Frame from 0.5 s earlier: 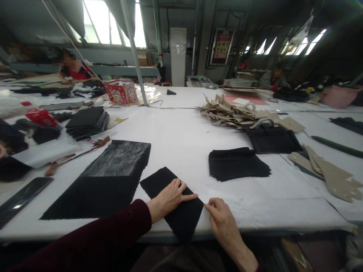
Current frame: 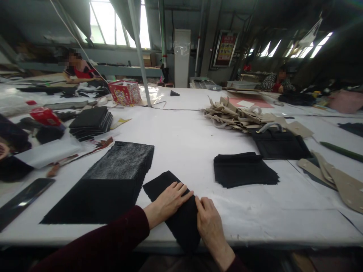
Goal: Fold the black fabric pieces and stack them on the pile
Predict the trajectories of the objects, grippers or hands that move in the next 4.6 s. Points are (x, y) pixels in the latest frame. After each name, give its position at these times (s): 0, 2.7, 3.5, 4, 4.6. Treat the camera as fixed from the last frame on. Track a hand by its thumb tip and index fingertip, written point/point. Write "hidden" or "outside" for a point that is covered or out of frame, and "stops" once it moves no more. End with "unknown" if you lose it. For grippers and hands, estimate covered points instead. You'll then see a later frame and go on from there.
black fabric piece: (176, 209) (244, 170) stops
black fabric piece: (94, 201) (94, 201) (70, 205) (47, 208) (173, 217)
left hand: (184, 200)/(195, 193) (122, 185)/(126, 188) unknown
right hand: (202, 210)/(195, 197) (179, 174)/(178, 174) (137, 191)/(125, 191) (144, 186)/(142, 186) (178, 189)/(177, 187)

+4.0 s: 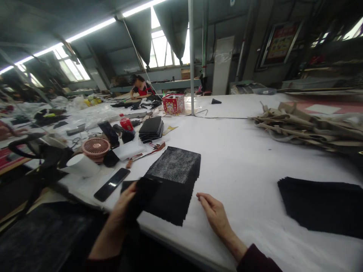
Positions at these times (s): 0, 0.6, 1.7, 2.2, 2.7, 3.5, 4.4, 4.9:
black fabric piece: (142, 196) (239, 243) (231, 222) (229, 218) (228, 217) (232, 226) (243, 246) (249, 249)
left hand: (151, 186)/(155, 183) (220, 210)/(227, 205) (219, 200)/(225, 192) (219, 200)/(225, 191) (219, 200)/(223, 191) (220, 200)/(224, 193) (222, 209)/(233, 202) (227, 216)/(242, 210)
right hand: (201, 196)/(197, 195) (236, 210)/(233, 206) (232, 204)/(225, 195) (230, 206)/(223, 195) (230, 206)/(223, 196) (230, 206)/(224, 195) (246, 223)/(238, 213) (259, 237)/(250, 225)

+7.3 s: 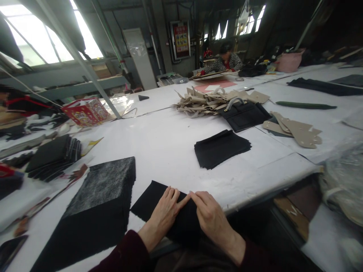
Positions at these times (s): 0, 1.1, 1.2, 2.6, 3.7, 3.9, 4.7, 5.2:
black fabric piece: (170, 213) (188, 194) (191, 192) (221, 148) stops
black fabric piece: (85, 236) hidden hidden (89, 235) (39, 264) outside (169, 212) (168, 213)
left hand: (175, 205)/(191, 193) (175, 185)/(177, 183) (178, 182)/(180, 180) (107, 210)/(113, 209) unknown

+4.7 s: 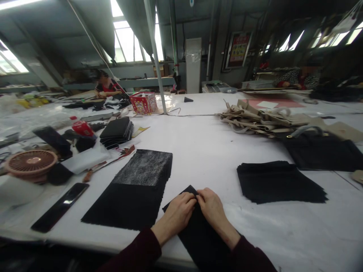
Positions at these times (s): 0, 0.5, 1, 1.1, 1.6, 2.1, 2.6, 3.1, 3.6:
black fabric piece: (199, 229) (197, 229) (194, 225) (194, 224) (194, 223) (194, 223) (195, 227) (196, 228) (194, 222)
left hand: (193, 208)/(198, 205) (189, 200)/(194, 192) (187, 198)/(194, 190) (187, 198)/(194, 190) (187, 199)/(194, 188) (188, 198)/(193, 188) (185, 198)/(194, 189) (187, 197)/(193, 187) (184, 191)/(193, 183)

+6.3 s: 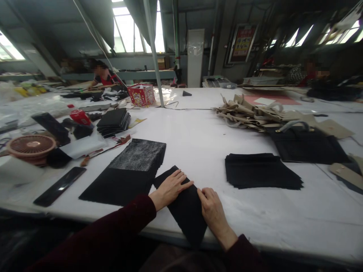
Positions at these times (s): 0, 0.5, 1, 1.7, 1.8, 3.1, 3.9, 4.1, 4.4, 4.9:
black fabric piece: (184, 204) (184, 205) (186, 205) (185, 205) (185, 204) (196, 198) (254, 174) (246, 169) (238, 169) (238, 169)
left hand: (183, 187)/(194, 183) (186, 190)/(199, 186) (190, 195)/(203, 191) (193, 198)/(209, 196) (193, 199)/(209, 196) (194, 182)/(193, 183) (238, 157)/(237, 156) (235, 160)/(231, 151) (178, 169)/(176, 165) (136, 178)/(140, 180)
right hand: (203, 197)/(196, 191) (206, 201)/(200, 194) (211, 205)/(204, 197) (216, 214)/(209, 201) (219, 216)/(211, 203) (215, 207)/(211, 187) (265, 157)/(259, 152) unknown

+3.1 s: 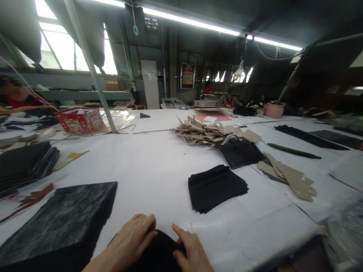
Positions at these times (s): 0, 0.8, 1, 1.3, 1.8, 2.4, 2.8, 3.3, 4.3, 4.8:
black fabric piece: (159, 253) (215, 189) (206, 189) (200, 191) stops
black fabric piece: (48, 263) (48, 263) (48, 263) (48, 263) outside outside outside hidden outside outside
left hand: (153, 231)/(153, 233) (198, 178)/(197, 175) (196, 181)/(191, 172) (130, 219)/(128, 214) (50, 269)/(59, 268) (42, 271)/(52, 266) outside outside (139, 243)/(147, 235) (139, 232)/(147, 224)
right hand: (183, 254)/(176, 227) (219, 170)/(214, 166) unknown

